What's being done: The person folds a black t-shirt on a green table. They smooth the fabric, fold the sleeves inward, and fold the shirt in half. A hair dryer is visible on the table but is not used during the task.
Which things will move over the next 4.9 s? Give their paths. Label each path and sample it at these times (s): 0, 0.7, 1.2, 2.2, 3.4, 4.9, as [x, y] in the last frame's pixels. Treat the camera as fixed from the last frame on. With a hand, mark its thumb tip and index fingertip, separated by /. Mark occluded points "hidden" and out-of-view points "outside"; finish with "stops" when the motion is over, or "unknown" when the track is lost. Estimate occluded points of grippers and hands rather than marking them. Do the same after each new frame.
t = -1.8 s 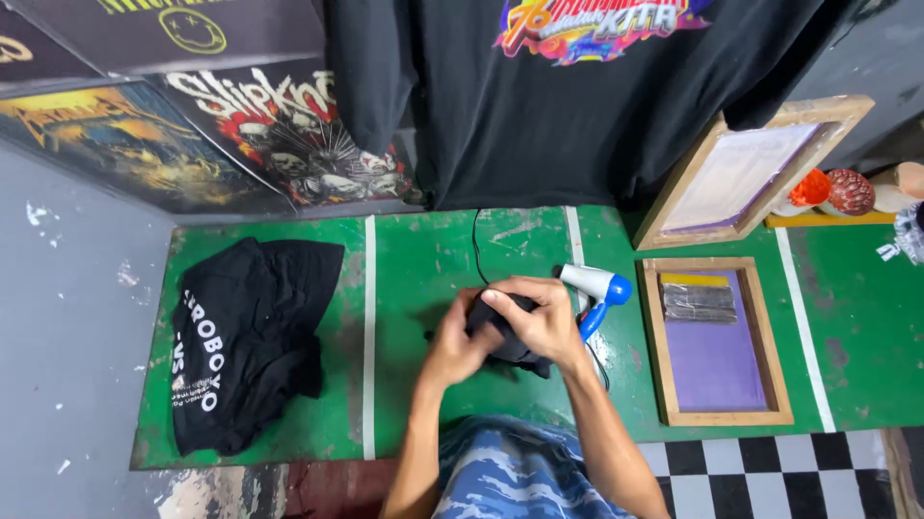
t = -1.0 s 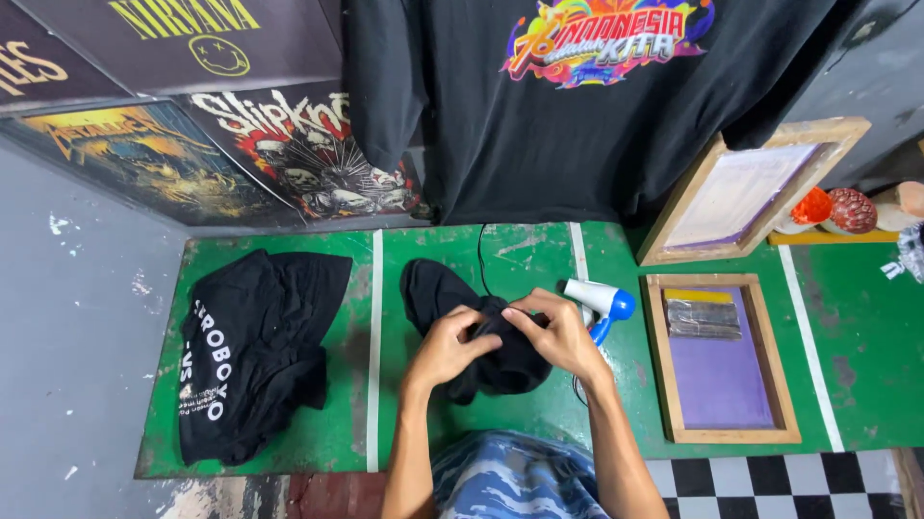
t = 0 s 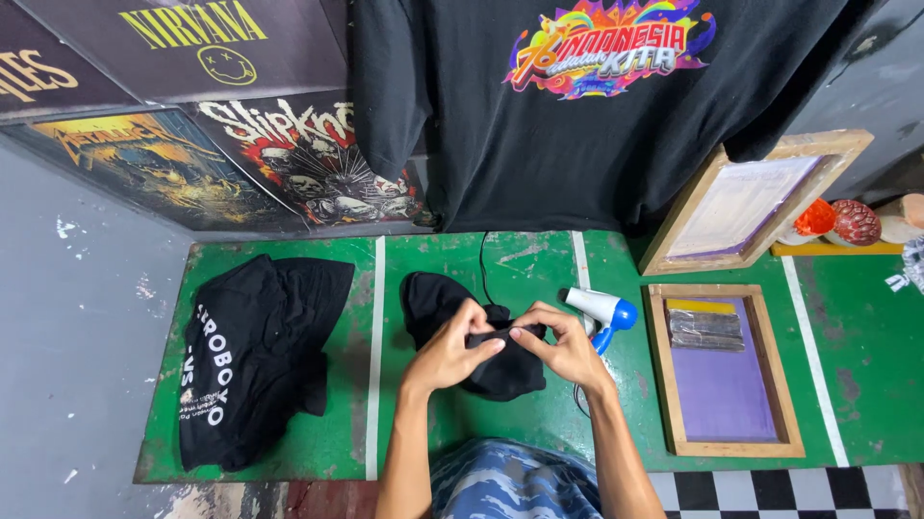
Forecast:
plain black t-shirt: [482, 346] [473, 356] [475, 353] [471, 351] [462, 352] [468, 347]
left hand: [494, 348]/[478, 334] [484, 341]/[493, 331] [483, 334]/[475, 313] [470, 322]/[462, 325] [487, 355]/[484, 345] [490, 326]/[488, 330]
right hand: [512, 334]/[508, 330] [490, 336]/[482, 332] [503, 328]/[496, 336] [487, 325]/[485, 325] [484, 345]/[484, 351] [498, 320]/[495, 325]

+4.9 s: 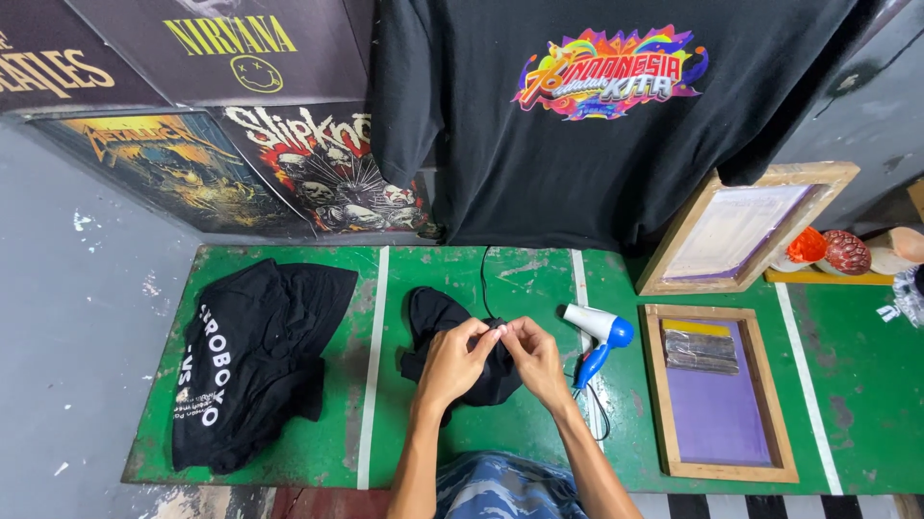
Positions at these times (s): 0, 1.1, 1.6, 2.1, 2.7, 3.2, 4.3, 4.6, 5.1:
plain black t-shirt: [474, 356] [463, 356] [477, 366] [481, 367] [474, 363] [468, 342] stops
left hand: [496, 335]/[494, 340] [433, 310]/[435, 312] [488, 349]/[487, 349] [496, 357]/[493, 357] [484, 357]/[478, 355] [503, 378]/[493, 359] [465, 367]/[461, 359] [478, 352]/[475, 354] [466, 342]/[465, 352]
right hand: [503, 331]/[500, 336] [503, 360]/[510, 374] [509, 353]/[512, 364] [508, 349]/[513, 363] [504, 362]/[505, 371] [491, 361]/[494, 369] [543, 318]/[541, 314] [485, 355]/[483, 349] [483, 356]/[484, 306]

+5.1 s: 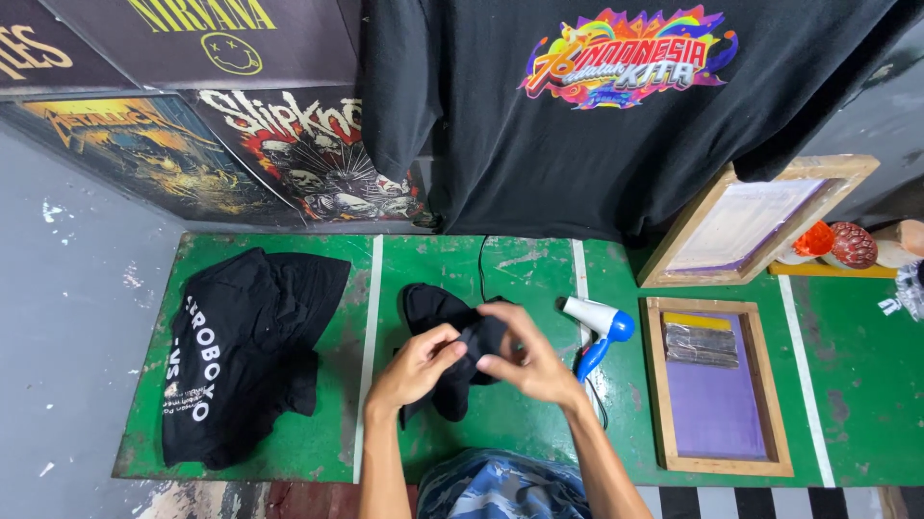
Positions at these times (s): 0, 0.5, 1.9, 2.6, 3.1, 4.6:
plain black t-shirt: [462, 346] [478, 343] [480, 357] [488, 359] [482, 360] [476, 384]
left hand: [463, 346]/[462, 355] [461, 361]/[460, 371] [465, 354]/[459, 369] [461, 350]/[445, 375] [504, 351]/[488, 376] [495, 353]/[484, 369]
right hand: [480, 361]/[482, 309] [542, 313]/[552, 313] [511, 336]/[510, 343] [586, 306]/[584, 333] [526, 348]/[532, 357] [495, 364]/[494, 355]

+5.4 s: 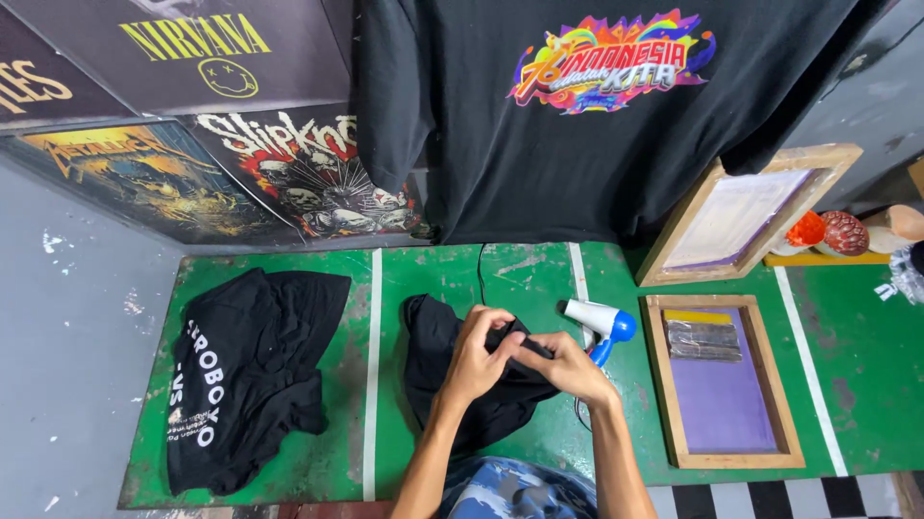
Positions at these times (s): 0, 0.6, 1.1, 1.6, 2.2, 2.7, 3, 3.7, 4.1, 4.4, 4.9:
plain black t-shirt: [479, 381] [513, 355] [537, 318] [506, 333] [478, 347] [470, 354] [463, 353] [470, 359] [474, 359] [467, 356] [461, 345]
left hand: [522, 336]/[512, 319] [515, 352]/[511, 341] [469, 376]/[467, 366] [458, 346]/[456, 330] [505, 414]/[501, 390] [512, 412]/[510, 394] [497, 407]/[489, 396] [517, 402]/[515, 396] [514, 392]/[514, 389] [502, 387]/[505, 384] [493, 373]/[494, 370]
right hand: [514, 349]/[522, 368] [655, 310]/[657, 288] [700, 296]/[683, 297] [556, 346]/[557, 342] [542, 398]/[545, 382] [513, 405]/[506, 387] [508, 404]/[498, 380] [521, 392]/[516, 387] [521, 391]/[518, 387] [518, 383]/[512, 379] [521, 357]/[520, 354]

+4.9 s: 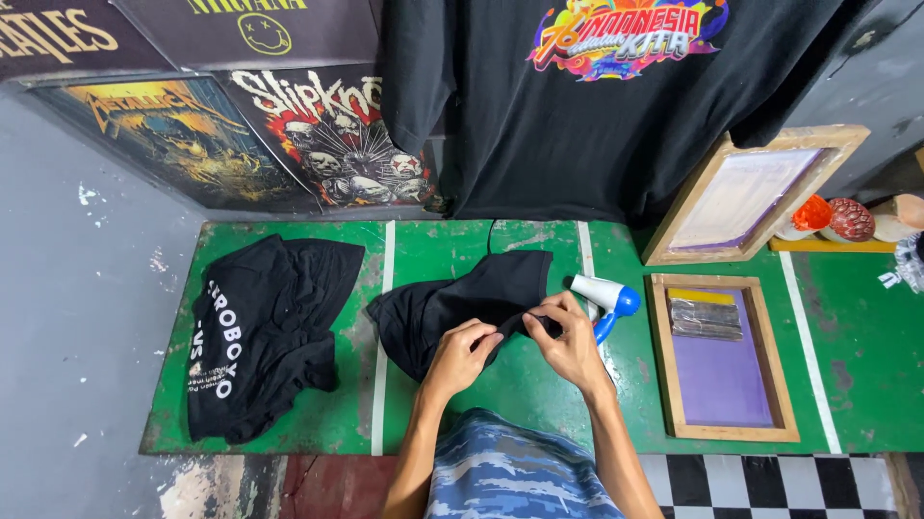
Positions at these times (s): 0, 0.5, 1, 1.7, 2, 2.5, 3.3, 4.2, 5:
plain black t-shirt: [469, 307] [466, 307] [469, 306] [481, 299] [481, 297] [486, 296] [488, 298] [498, 297] [501, 299]
left hand: [499, 335]/[500, 333] [504, 335]/[506, 333] [508, 327]/[511, 326] [509, 319]/[510, 327] [496, 323]/[495, 324] [492, 322]/[493, 318] [508, 322]/[510, 321] [500, 325]/[495, 328] [497, 334]/[497, 331]
right hand: [527, 319]/[526, 317] [515, 332]/[514, 326] [514, 336]/[507, 323] [514, 325]/[508, 319] [522, 302]/[521, 309] [521, 306]/[518, 309] [514, 314]/[510, 313] [516, 317]/[518, 311] [504, 334]/[502, 326]

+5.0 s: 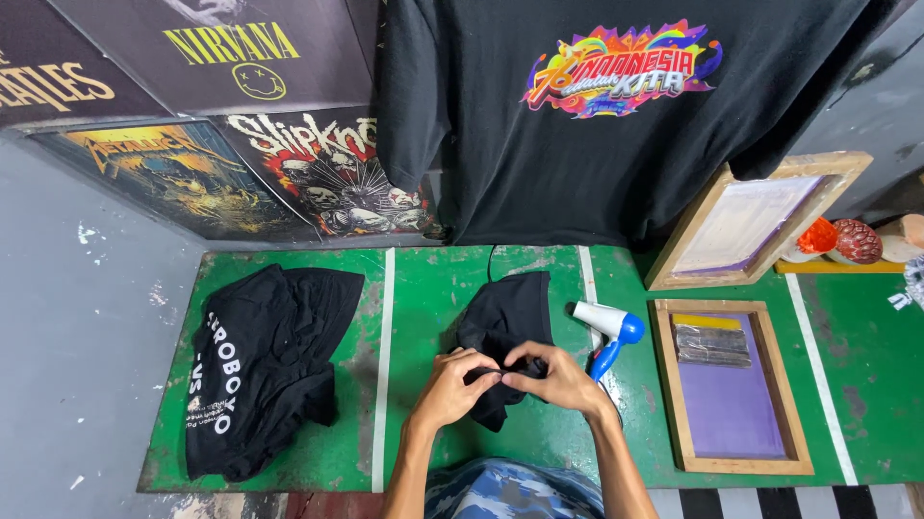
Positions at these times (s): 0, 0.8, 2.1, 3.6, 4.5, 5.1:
plain black t-shirt: [501, 340] [504, 337] [502, 340] [516, 369] [528, 371] [518, 372]
left hand: [497, 375]/[497, 373] [497, 357]/[499, 347] [490, 368]/[487, 372] [502, 407]/[505, 391] [539, 403]/[536, 399] [519, 392]/[504, 389]
right hand: [504, 378]/[502, 368] [503, 366]/[501, 361] [509, 352]/[508, 353] [536, 444]/[558, 384] [572, 390]/[559, 364] [567, 375]/[563, 377]

